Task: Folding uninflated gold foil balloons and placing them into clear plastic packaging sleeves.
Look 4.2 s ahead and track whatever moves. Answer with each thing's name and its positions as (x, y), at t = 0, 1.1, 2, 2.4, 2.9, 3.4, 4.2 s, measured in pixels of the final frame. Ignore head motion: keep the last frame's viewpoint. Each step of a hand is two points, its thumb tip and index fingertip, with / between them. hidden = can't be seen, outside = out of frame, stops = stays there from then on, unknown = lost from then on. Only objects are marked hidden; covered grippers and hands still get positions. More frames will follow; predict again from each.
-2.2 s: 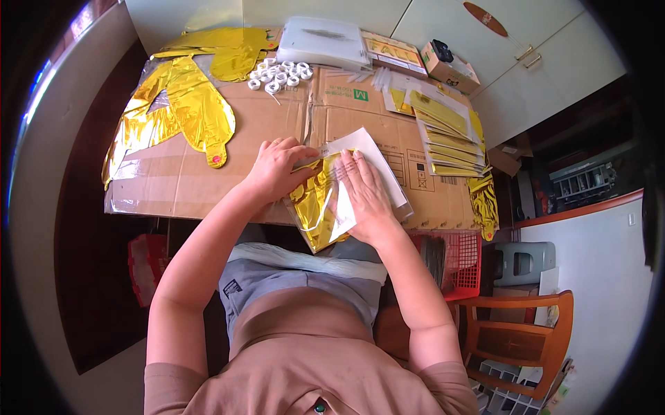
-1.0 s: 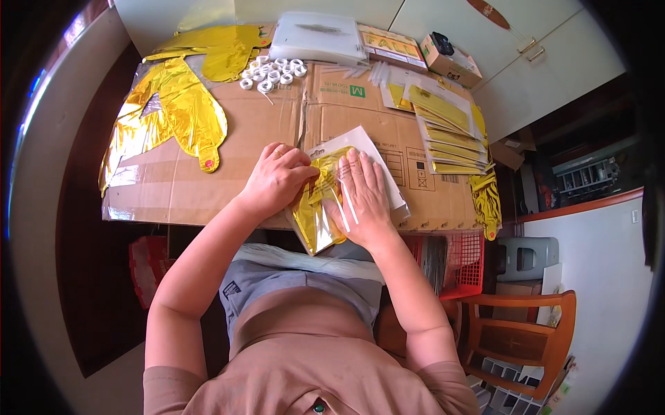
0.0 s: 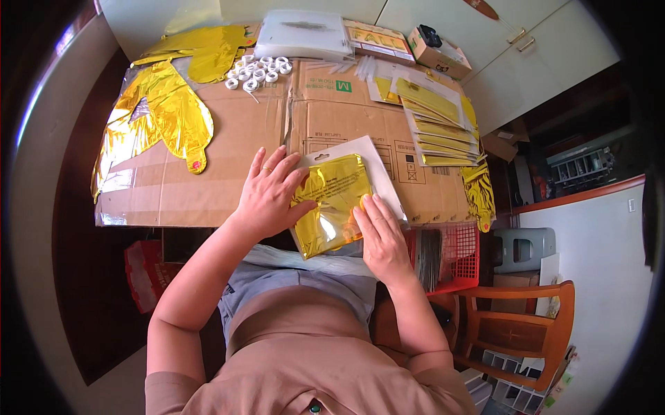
folded gold foil balloon: (330, 202) (322, 183) (314, 173) (313, 175) stops
clear plastic sleeve with white card: (341, 190) (324, 172) (318, 164) (316, 167) stops
thin translucent straw: hidden (377, 208) (368, 196) (409, 176) (373, 164) stops
left hand: (310, 202)/(305, 169) (321, 230)/(328, 188) (316, 221)/(323, 171) (300, 222)/(298, 159) (303, 229)/(303, 204) (301, 216)/(299, 209) (298, 225)/(300, 216)
right hand: (365, 229)/(360, 209) (370, 219)/(376, 207) (383, 216)/(388, 220) (422, 198)/(427, 199) (373, 218)/(376, 215) (340, 221)/(340, 205) (333, 223)/(327, 197)

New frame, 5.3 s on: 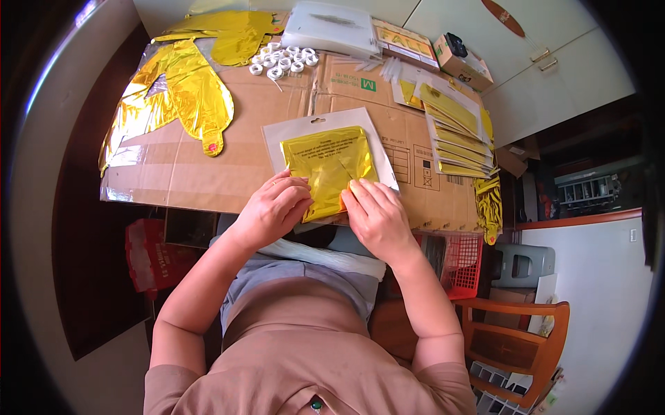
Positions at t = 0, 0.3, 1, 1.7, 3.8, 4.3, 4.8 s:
folded gold foil balloon: (329, 170) (327, 169) (331, 192) (336, 225) (319, 264) (324, 268) (318, 270)
clear plastic sleeve with white card: (330, 161) (327, 159) (326, 149) (344, 173) stops
left hand: (306, 201)/(306, 196) (304, 199)/(303, 193) (297, 184)/(302, 179) (306, 223)/(321, 225) (299, 250)/(314, 246) (304, 257)/(317, 242) (299, 256)/(313, 242)
right hand: (352, 207)/(350, 191) (346, 206)/(345, 191) (344, 229)/(346, 219) (353, 265)/(352, 254) (383, 239)/(374, 231) (375, 246)/(364, 233) (371, 245)/(360, 233)

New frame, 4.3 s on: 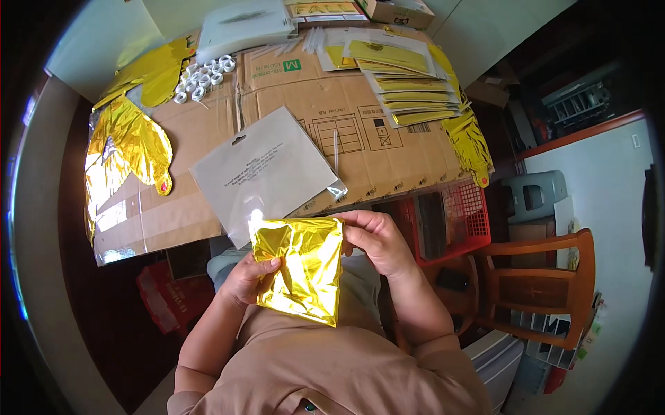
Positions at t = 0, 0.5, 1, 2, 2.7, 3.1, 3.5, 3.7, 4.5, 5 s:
folded gold foil balloon: (299, 267) (294, 270) (307, 281) (278, 269) (184, 242) (166, 236) (158, 205) (157, 182) (160, 203) (166, 202)
clear plastic sleeve with white card: (265, 172) (265, 172) (265, 172) (241, 166) (245, 126) stops
left hand: (277, 261)/(291, 240) (273, 261)/(288, 242) (279, 268)/(306, 257) (252, 268)/(270, 239) (162, 244)/(177, 224) (149, 233)/(166, 221) (126, 237)/(164, 228) (134, 242)/(171, 241) (157, 225)/(146, 202) (163, 219)/(146, 185)
right hand: (342, 230)/(328, 220) (336, 231)/(321, 221) (353, 233)/(331, 230) (272, 183)/(260, 161) (220, 195)/(203, 178) (181, 216)/(161, 219) (164, 179)/(157, 177) (158, 154)/(157, 152) (182, 158)/(193, 138) (196, 189)/(197, 184)

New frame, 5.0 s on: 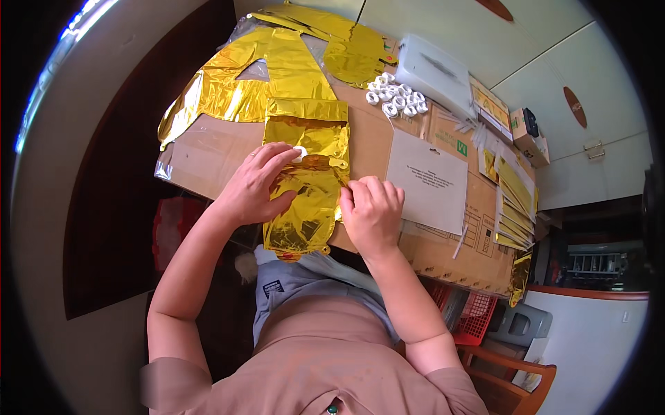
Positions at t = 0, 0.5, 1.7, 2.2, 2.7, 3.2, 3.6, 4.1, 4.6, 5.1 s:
left hand: (288, 192)/(299, 150) (289, 192)/(298, 151) (300, 191)/(331, 153) (302, 188)/(331, 148) (303, 188)/(334, 168) (301, 188)/(335, 169) (303, 190)/(335, 172) (303, 191)/(336, 172) (304, 191)/(336, 172) (309, 188)/(340, 147)
right hand: (345, 191)/(353, 190) (338, 193)/(339, 192) (357, 192)/(344, 175) (352, 196)/(340, 176) (352, 201)/(337, 182) (348, 207)/(334, 186) (358, 226)/(340, 193) (362, 170)/(345, 148) (360, 218)/(349, 198) (356, 187)/(341, 170)

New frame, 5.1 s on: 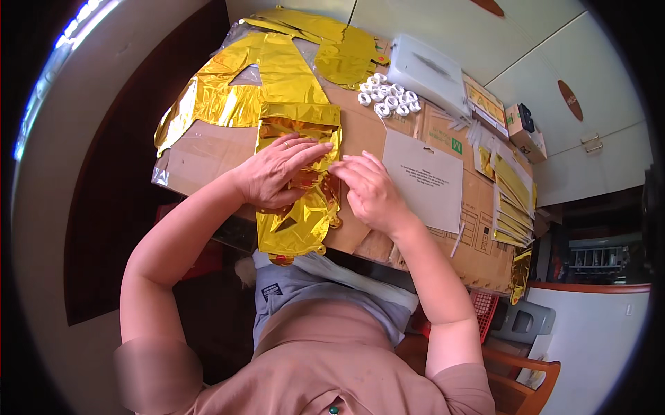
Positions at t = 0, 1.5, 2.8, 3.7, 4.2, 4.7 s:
folded gold foil balloon: (299, 182) (298, 184) (297, 205) (302, 174) (300, 171) (297, 171)
left hand: (303, 190)/(332, 149) (269, 232)/(278, 225) (261, 227)/(273, 235) (299, 202)/(304, 184) (329, 219)/(339, 190) (332, 220)/(334, 187)
right hand: (350, 188)/(334, 171) (323, 119)/(326, 109) (326, 144)/(326, 141) (329, 114)/(329, 114) (324, 114)/(324, 115) (324, 113)/(323, 113)

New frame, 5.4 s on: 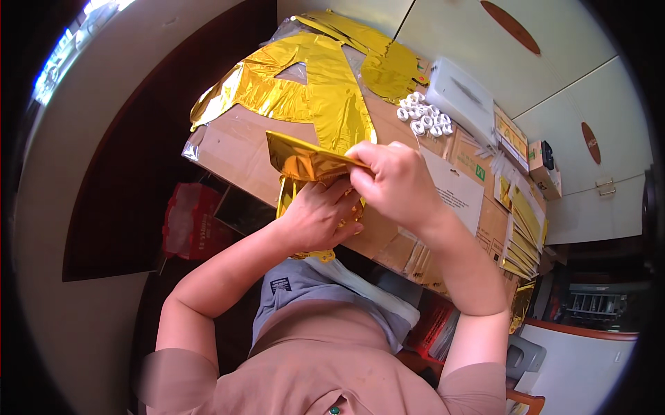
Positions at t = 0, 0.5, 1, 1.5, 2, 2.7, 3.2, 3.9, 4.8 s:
folded gold foil balloon: (315, 178) (319, 190) (314, 202) (315, 206) (323, 208) (328, 216) (331, 220) (324, 224) (325, 224)
left hand: (355, 229)/(360, 196) (296, 202)/(297, 181) (309, 198)/(304, 180) (246, 203)/(268, 203) (292, 214)/(290, 214) (298, 234)/(287, 215) (312, 234)/(319, 227) (322, 238)/(319, 224) (308, 240)/(301, 232)
right hand: (353, 169)/(356, 162) (355, 164)/(354, 157) (352, 192)/(348, 179) (341, 234)/(338, 222) (353, 234)/(350, 225) (375, 214)/(383, 197) (361, 177)/(369, 161) (339, 210)/(343, 176) (332, 231)/(338, 184)

